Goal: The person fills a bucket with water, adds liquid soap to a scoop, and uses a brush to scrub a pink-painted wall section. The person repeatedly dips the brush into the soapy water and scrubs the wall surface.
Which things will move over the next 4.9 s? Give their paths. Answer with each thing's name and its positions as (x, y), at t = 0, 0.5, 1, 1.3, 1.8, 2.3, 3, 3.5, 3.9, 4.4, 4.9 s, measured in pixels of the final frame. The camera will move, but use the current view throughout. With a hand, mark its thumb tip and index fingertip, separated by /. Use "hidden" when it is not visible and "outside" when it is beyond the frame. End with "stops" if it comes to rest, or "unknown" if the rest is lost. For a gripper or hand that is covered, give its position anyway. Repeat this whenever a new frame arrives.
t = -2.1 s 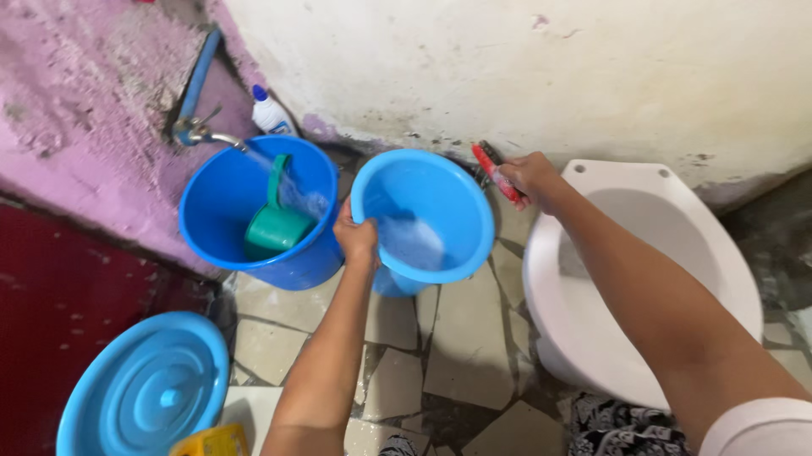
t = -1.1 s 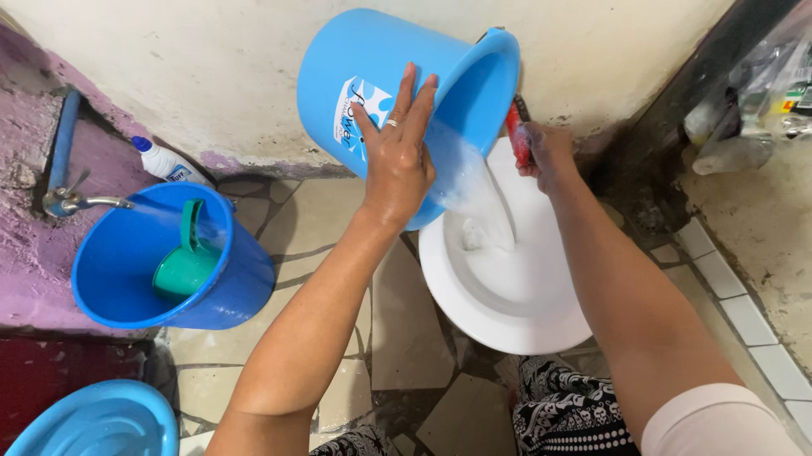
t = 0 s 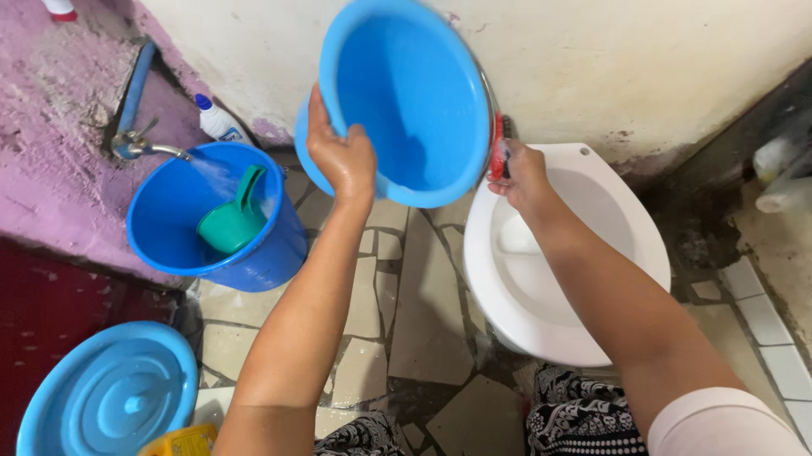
light blue plastic bucket: (400, 108) (349, 227) (351, 238) stops
black scrub brush with red bristles: (500, 149) (408, 165) (300, 245) (255, 278) (282, 357) stops
green plastic water scoop: (232, 224) (232, 224) (232, 224) (232, 224) (232, 224) (245, 224) (238, 227) (210, 192) (228, 125) (299, 135) (311, 135)
dark blue plastic bucket: (216, 218) (216, 218) (216, 218) (216, 218) (216, 218) (188, 216) (189, 213) (190, 221) (191, 209) stops
metal faucet handle: (146, 129) (146, 129) (146, 129) (146, 129) (146, 129) (146, 129) (146, 129) (146, 129) (131, 130) (111, 131) (99, 134)
left hand: (351, 126)/(318, 73) (300, 244)/(280, 224) (322, 278)/(273, 230) (271, 300)/(266, 273) (266, 311)/(253, 301) (236, 252)/(226, 251) (244, 253)/(235, 255) (230, 235)/(230, 238) (190, 159)/(157, 129) (170, 146)/(156, 126) (335, 216)/(341, 203)
right hand: (504, 137)/(494, 150) (428, 175)/(423, 156) (322, 254)/(315, 228) (262, 265)/(256, 237) (258, 223)/(247, 203) (272, 205)/(265, 190) (266, 221)/(267, 206) (255, 201)/(267, 192) (281, 149)/(296, 137) (348, 149)/(358, 136) (379, 140)/(372, 126)

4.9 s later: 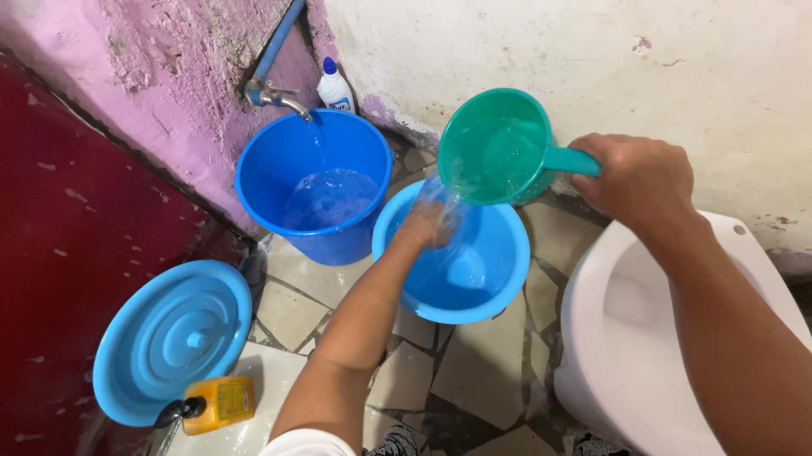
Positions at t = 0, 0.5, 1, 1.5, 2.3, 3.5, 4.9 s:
light blue plastic bucket: (452, 253) (452, 253) (452, 253) (452, 253) (452, 253) (452, 253) (520, 241)
green plastic water scoop: (497, 148) (498, 218) (509, 182) (474, 158) (443, 175) (516, 175) (356, 203)
left hand: (446, 222)/(455, 210) (414, 266)/(383, 227) (436, 205)/(435, 199) (407, 162)/(457, 162) (418, 157)/(440, 174) (518, 256)/(510, 253) (500, 286)/(496, 253)
right hand: (575, 175)/(573, 158) (559, 226)/(547, 207) (578, 214)/(569, 193) (545, 210)/(534, 196) (483, 188)/(478, 219) (583, 224)/(582, 205) (372, 208)/(371, 209)

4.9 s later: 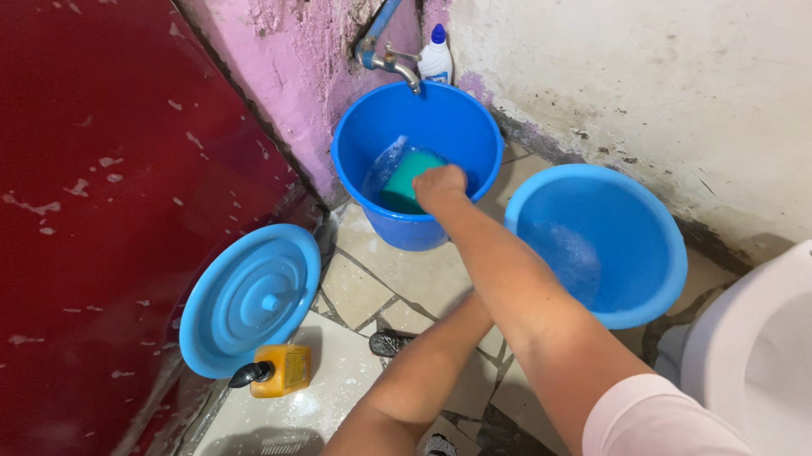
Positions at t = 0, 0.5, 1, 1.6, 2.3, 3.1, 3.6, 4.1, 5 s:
light blue plastic bucket: (591, 247) (601, 237) (601, 235) (612, 222) (614, 181) (606, 193) (585, 214) (626, 287) (626, 287)
green plastic water scoop: (414, 181) (404, 150) (561, 132) (643, 159) (720, 151) (724, 136) (675, 150) (591, 150) (606, 157)
light blue round bucket lid: (251, 300) (251, 300) (251, 300) (251, 300) (251, 300) (251, 300) (251, 300) (251, 300) (324, 303)
left hand: (559, 291)/(556, 255) (559, 314)/(534, 287) (525, 197)/(526, 208) (514, 271)/(516, 255) (521, 183)/(523, 155) (498, 215)/(509, 198) (442, 224)/(473, 220) (354, 238)/(361, 220) (331, 255)/(353, 231)
right hand: (429, 188)/(426, 189) (442, 153)/(471, 154) (630, 166)/(658, 144) (716, 198)/(744, 187) (807, 194)/outside outside (728, 194)/(755, 170) (701, 197)/(709, 189) (723, 194)/(747, 177)

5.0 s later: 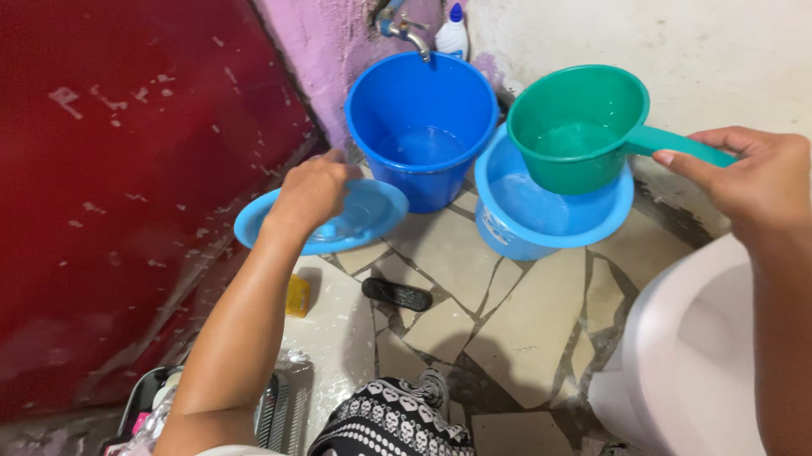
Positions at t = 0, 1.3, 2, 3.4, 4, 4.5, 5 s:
green plastic water scoop: (577, 128) (712, 109) (696, 146) (565, 146) (469, 89) (427, 158) (394, 155)
light blue round bucket lid: (325, 217) (554, 73) (580, 88) (526, 187) (534, 196) stops
yellow pump soap bottle: (296, 295) (296, 295) (296, 295) (296, 295) (296, 295) (276, 309) (315, 281)
left hand: (336, 194)/(357, 176) (548, 17)/(525, 11) (513, 79)/(504, 77) (457, 192)/(441, 205) (367, 227)/(350, 210) (284, 307)/(274, 288) (318, 260)/(308, 238)
right hand: (668, 161)/(691, 150) (775, 138)/outside (749, 175)/(787, 169) (606, 193)/(609, 203) (506, 168)/(506, 166) (439, 182)/(442, 185) (463, 172)/(472, 158)

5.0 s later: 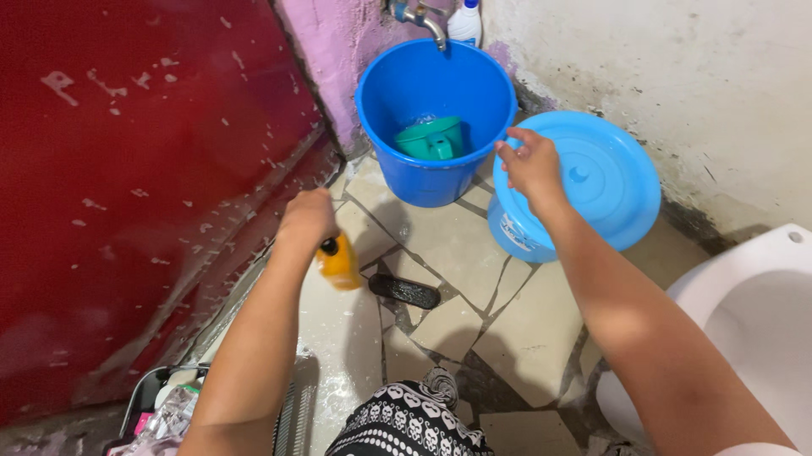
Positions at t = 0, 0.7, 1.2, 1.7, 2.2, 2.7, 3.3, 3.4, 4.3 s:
light blue plastic bucket: (546, 220) (546, 220) (542, 221) (582, 239) (390, 283) (261, 296) (276, 287) (275, 287) (266, 238)
green plastic water scoop: (431, 139) (431, 139) (431, 139) (431, 139) (431, 139) (431, 139) (431, 139) (431, 139) (416, 110)
light blue round bucket lid: (577, 179) (577, 179) (568, 187) (609, 168) (368, 201) (242, 278) (265, 275) (266, 276) (261, 234)
yellow pump soap bottle: (337, 260) (446, 225) (440, 207) stops
dark blue plastic bucket: (434, 119) (434, 119) (434, 119) (434, 119) (434, 119) (434, 119) (434, 119) (434, 119) (412, 87)
left hand: (334, 235)/(323, 212) (457, 195)/(455, 187) (482, 191)/(469, 173) (485, 165)/(475, 167) (271, 151)/(259, 141) (187, 262)/(164, 248) (217, 270)/(194, 262) (216, 273)/(191, 261) (419, 148)/(408, 144)
right hand: (496, 147)/(505, 132) (621, 187)/(633, 173) (616, 202)/(619, 194) (694, 123)/(690, 141) (518, 117)/(520, 134) (358, 269)/(360, 264) (357, 278)/(360, 276) (358, 279)/(362, 275) (426, 120)/(439, 112)

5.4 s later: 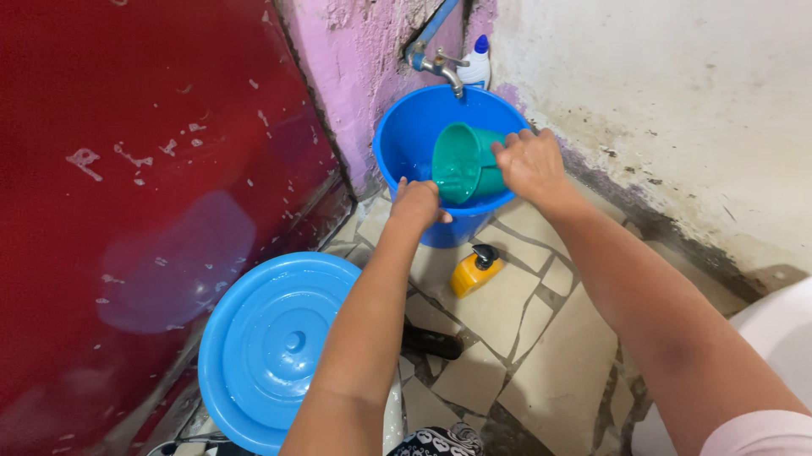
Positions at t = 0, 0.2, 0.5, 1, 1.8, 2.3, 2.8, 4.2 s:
green plastic water scoop: (467, 162) (478, 139) (527, 117) (605, 126) (459, 174) (450, 179) (469, 141) (574, 230)
left hand: (448, 221)/(435, 204) (445, 219)/(432, 201) (442, 217)/(434, 200) (472, 214)/(466, 204) (466, 209)/(466, 206) (460, 210)/(461, 206) (463, 210)/(462, 205) (480, 269)/(481, 251)
right hand: (506, 157)/(503, 152) (524, 155)/(528, 142) (587, 159)/(604, 140) (647, 190)/(670, 175) (485, 173)/(486, 173) (474, 185)/(469, 176) (524, 175)/(534, 152) (595, 276)/(612, 265)

